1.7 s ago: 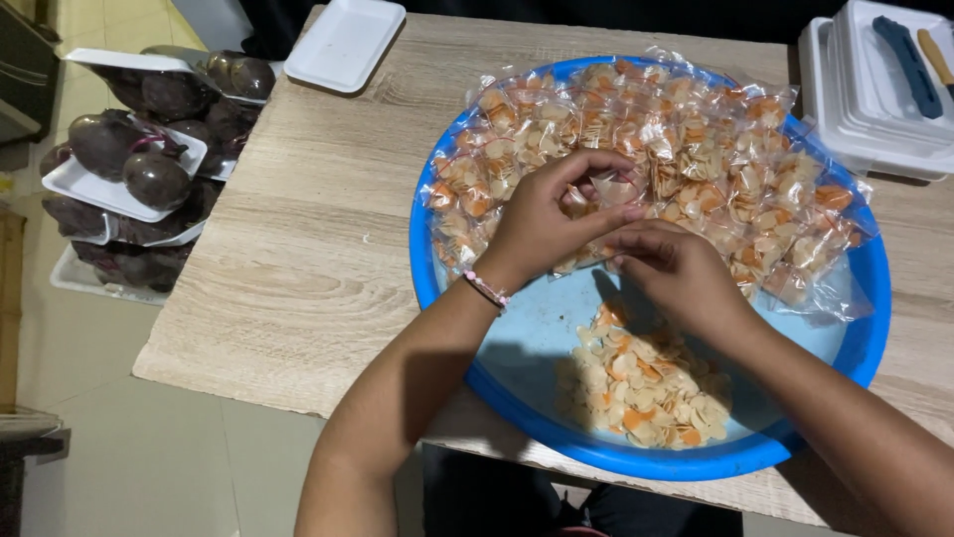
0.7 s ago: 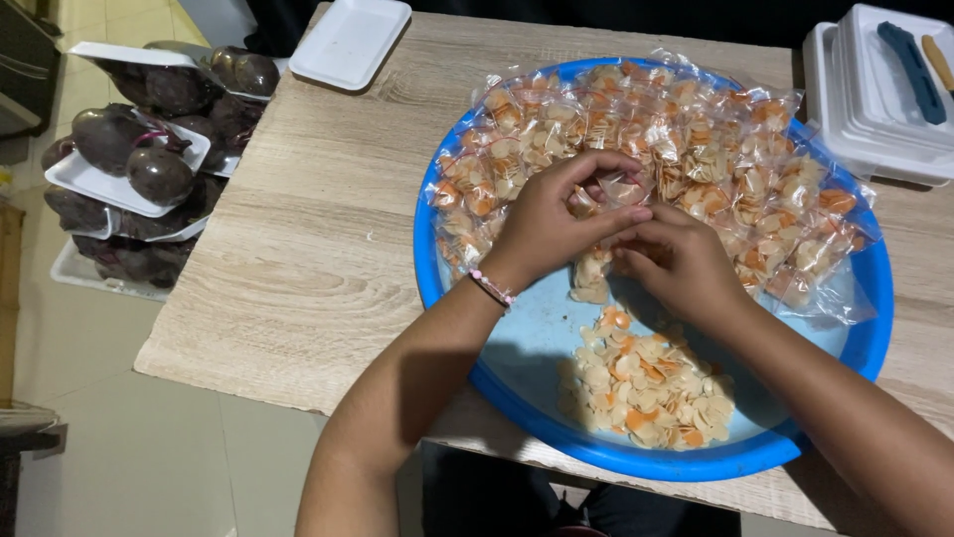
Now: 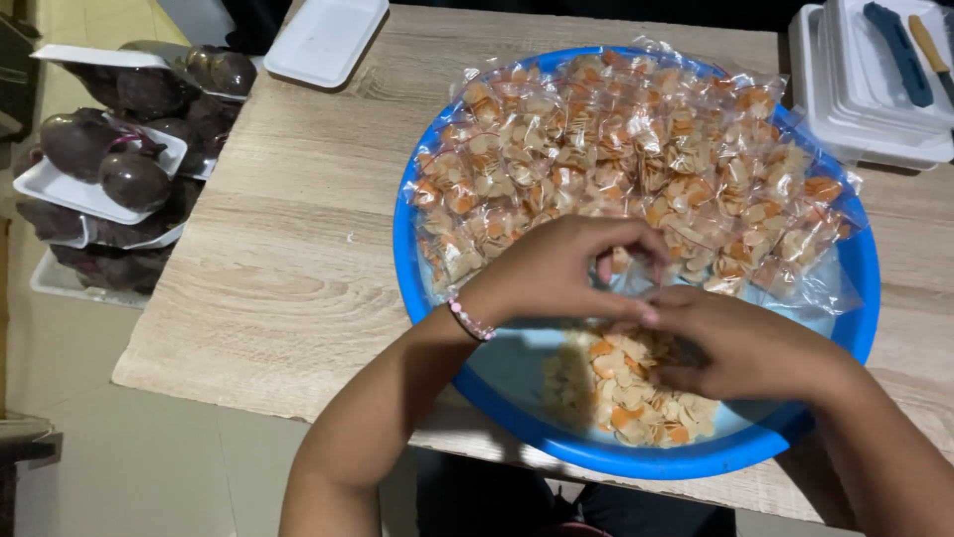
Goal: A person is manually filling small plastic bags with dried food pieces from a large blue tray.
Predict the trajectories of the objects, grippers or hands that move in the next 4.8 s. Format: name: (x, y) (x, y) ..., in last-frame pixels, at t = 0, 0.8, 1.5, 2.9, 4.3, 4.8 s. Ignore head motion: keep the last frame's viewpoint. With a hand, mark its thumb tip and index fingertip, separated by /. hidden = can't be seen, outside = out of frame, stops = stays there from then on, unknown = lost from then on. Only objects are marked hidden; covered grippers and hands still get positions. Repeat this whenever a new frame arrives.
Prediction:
small clear plastic bag of dried chips: (629, 277) (633, 297) (639, 302) (640, 321) (644, 276) (639, 270)
left hand: (654, 321)/(667, 271) (638, 331)/(662, 293) (641, 341)/(663, 287) (650, 363)/(657, 320) (666, 300)/(671, 253) (663, 302)/(671, 250)
right hand: (649, 381)/(612, 330) (659, 408)/(617, 365) (688, 359)/(654, 339) (666, 339)/(657, 313) (672, 333)/(645, 325) (643, 380)/(591, 357)

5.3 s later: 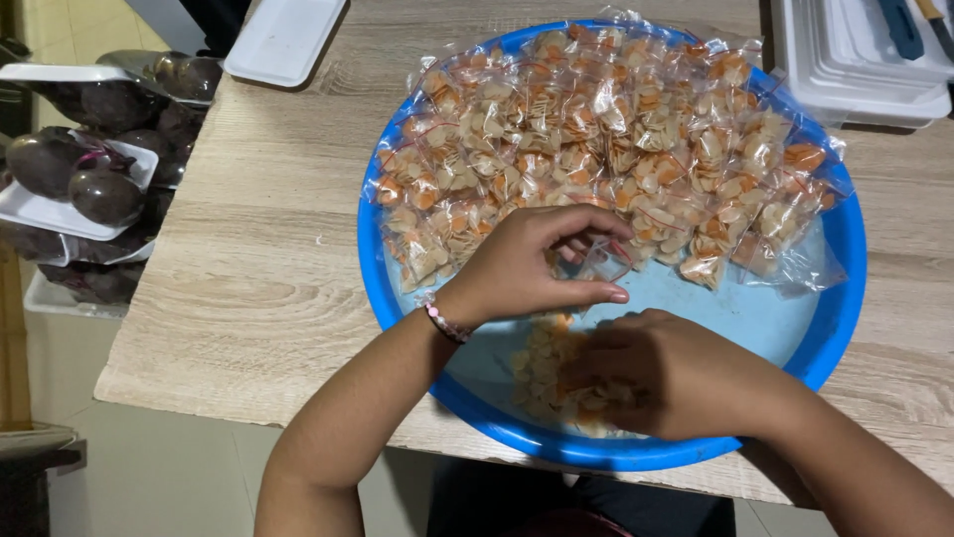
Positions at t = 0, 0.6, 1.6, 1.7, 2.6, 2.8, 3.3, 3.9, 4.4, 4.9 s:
small clear plastic bag of dried chips: (595, 264) (597, 267) (608, 320) (607, 320) (604, 319) (604, 320) (606, 322) (590, 248) (593, 252) (594, 257)
pinch of dried chips: hidden (605, 389) (637, 303) (634, 303) (638, 322) (645, 317) (625, 317) hidden hidden hidden
left hand: (619, 301)/(629, 239) (620, 304)/(632, 241) (611, 356)/(627, 311) (613, 361)/(626, 313) (609, 360)/(621, 315) (610, 359)/(624, 315) (611, 361)/(627, 315) (609, 272)/(610, 217) (616, 279)/(615, 224) (618, 286)/(618, 236)
right hand: (576, 417)/(564, 398) (597, 397)/(589, 396) (640, 310)/(629, 306) (640, 311)/(628, 307) (650, 319)/(618, 317) (647, 316)/(617, 310) (639, 306)/(610, 301) (647, 308)/(624, 304) (644, 358)/(602, 349) (647, 407)/(597, 380)

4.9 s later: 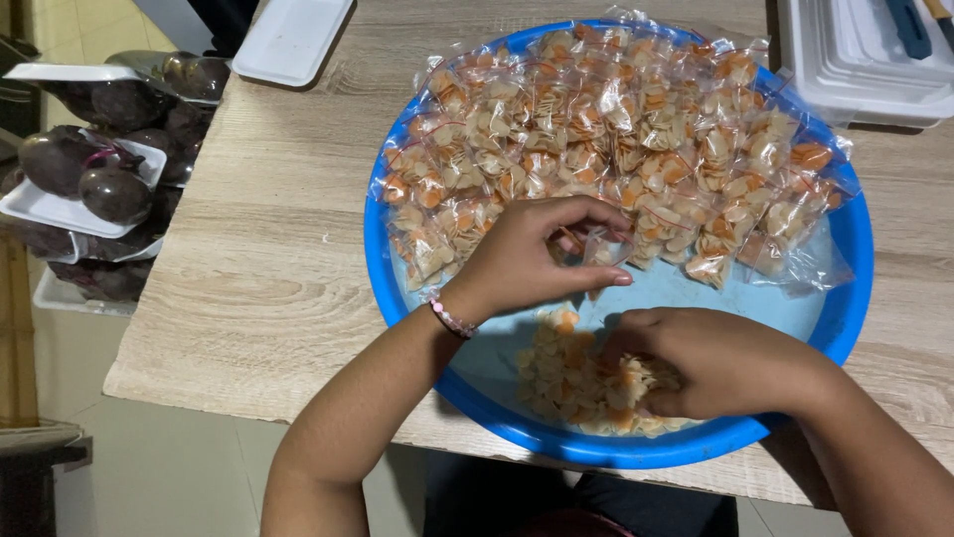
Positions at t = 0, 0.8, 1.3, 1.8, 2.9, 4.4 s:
small clear plastic bag of dried chips: (601, 254) (605, 261) (605, 264) (609, 302) (608, 289) (582, 234)
left hand: (625, 282)/(626, 233) (625, 291)/(633, 243) (625, 294)/(634, 244) (619, 325)/(644, 288) (622, 323)/(637, 276) (603, 250)/(603, 206)
right hand: (653, 404)/(602, 377) (633, 390)/(619, 404) (629, 394)/(623, 409) (643, 323)/(639, 308) (639, 290)/(637, 276) (613, 331)/(572, 309)

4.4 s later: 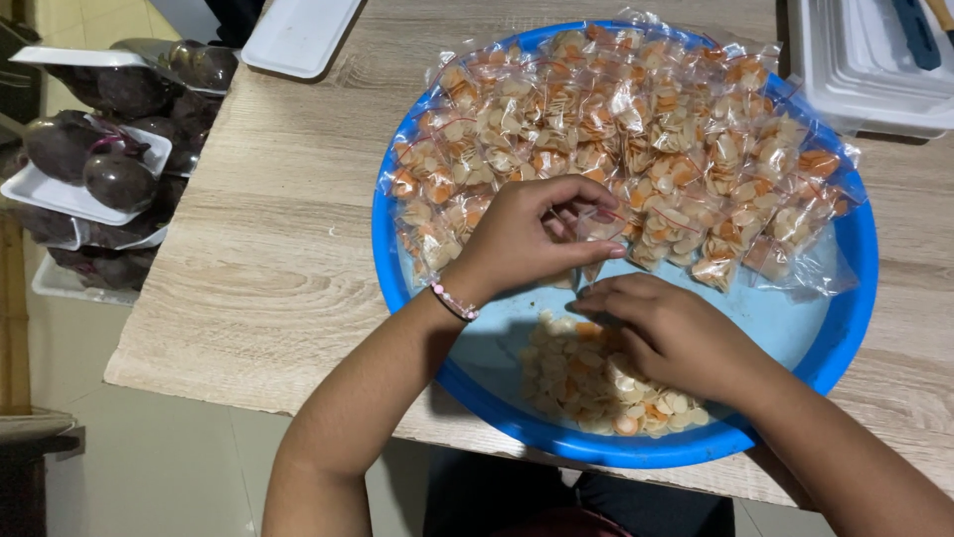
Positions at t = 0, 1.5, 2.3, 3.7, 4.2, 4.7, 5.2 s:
small clear plastic bag of dried chips: (595, 234) (610, 281) (617, 310) (602, 236) stops
left hand: (616, 250)/(616, 206) (618, 311)/(642, 268) (626, 346)/(626, 312) (621, 266)/(630, 217) (620, 249)/(621, 196) stops
right hand: (620, 332)/(579, 309) (623, 366)/(614, 348) (630, 321)/(637, 287) (688, 284)/(655, 296) (622, 327)/(583, 287) (618, 367)/(582, 376) (588, 406)/(563, 406)

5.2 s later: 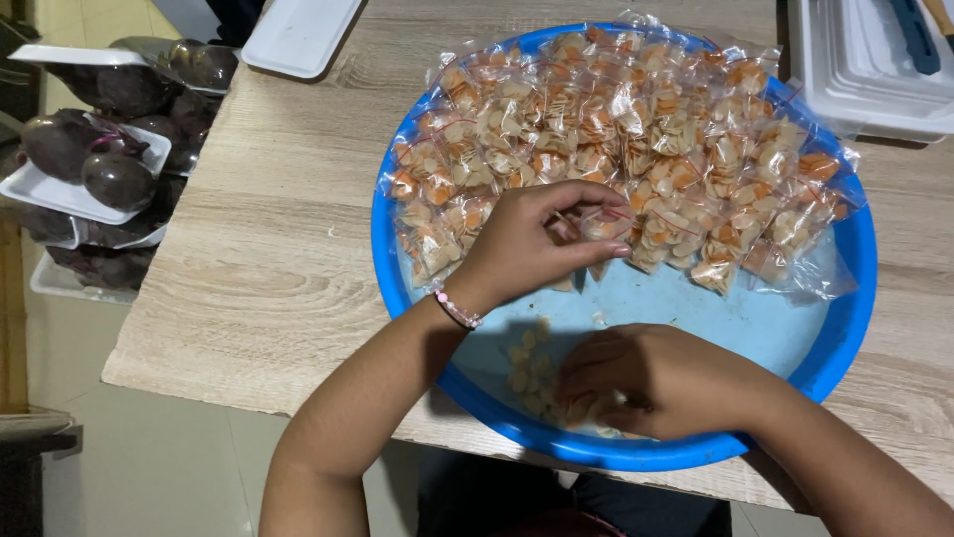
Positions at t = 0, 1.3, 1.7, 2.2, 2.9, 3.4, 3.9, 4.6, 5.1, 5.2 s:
small clear plastic bag of dried chips: (601, 233) (614, 302) (615, 296) (611, 286) (620, 278) (608, 282) (613, 277) (537, 213) (522, 229) (522, 237)
pinch of dried chips: hidden (635, 294) (633, 287) (613, 284) hidden hidden hidden hidden hidden hidden
left hand: (621, 254)/(623, 205) (623, 330)/(641, 296) (624, 328)/(633, 292) (623, 320)/(645, 258) (628, 331)/(653, 238) (624, 319)/(636, 275) (632, 307)/(638, 272) (543, 228)/(542, 211) (544, 230)/(519, 206) (531, 226)/(516, 205)
right hand: (586, 408)/(561, 408) (632, 307)/(633, 276) (630, 296)/(632, 269) (628, 288)/(631, 269) (644, 289)/(642, 287) (618, 297)/(612, 269) (638, 284)/(620, 262) (790, 170)/(775, 163) (814, 191)/(818, 198) (813, 227)/(819, 220)

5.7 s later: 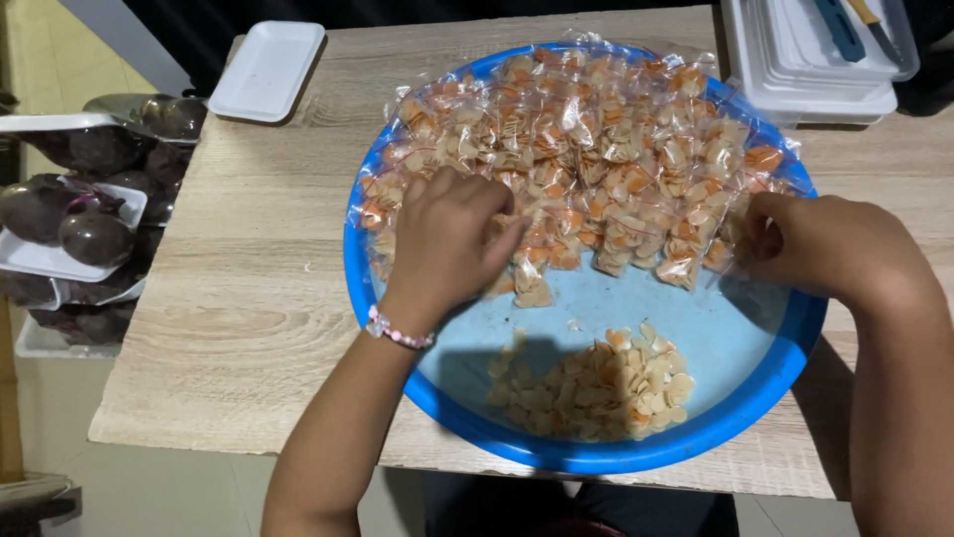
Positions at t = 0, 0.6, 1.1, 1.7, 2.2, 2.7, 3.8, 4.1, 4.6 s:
small empty clear plastic bag: (753, 254) (606, 296) (575, 283) (586, 256) (580, 273) (587, 293) (581, 292) (561, 294) (549, 265)
left hand: (526, 220)/(507, 220) (588, 314)/(573, 301) (563, 265)/(543, 276) (541, 239)/(536, 257) (550, 234)/(544, 257) (583, 299)/(562, 280) (590, 334)/(609, 269) (590, 340)/(598, 279) (583, 288)/(582, 250)
right hand: (752, 273)/(762, 258) (623, 294)/(642, 285) (600, 302)/(602, 302) (629, 259)/(626, 268) (602, 304)/(598, 301) (604, 301)/(597, 284) (606, 294)/(596, 292) (584, 319)/(583, 297) (622, 301)/(627, 301)

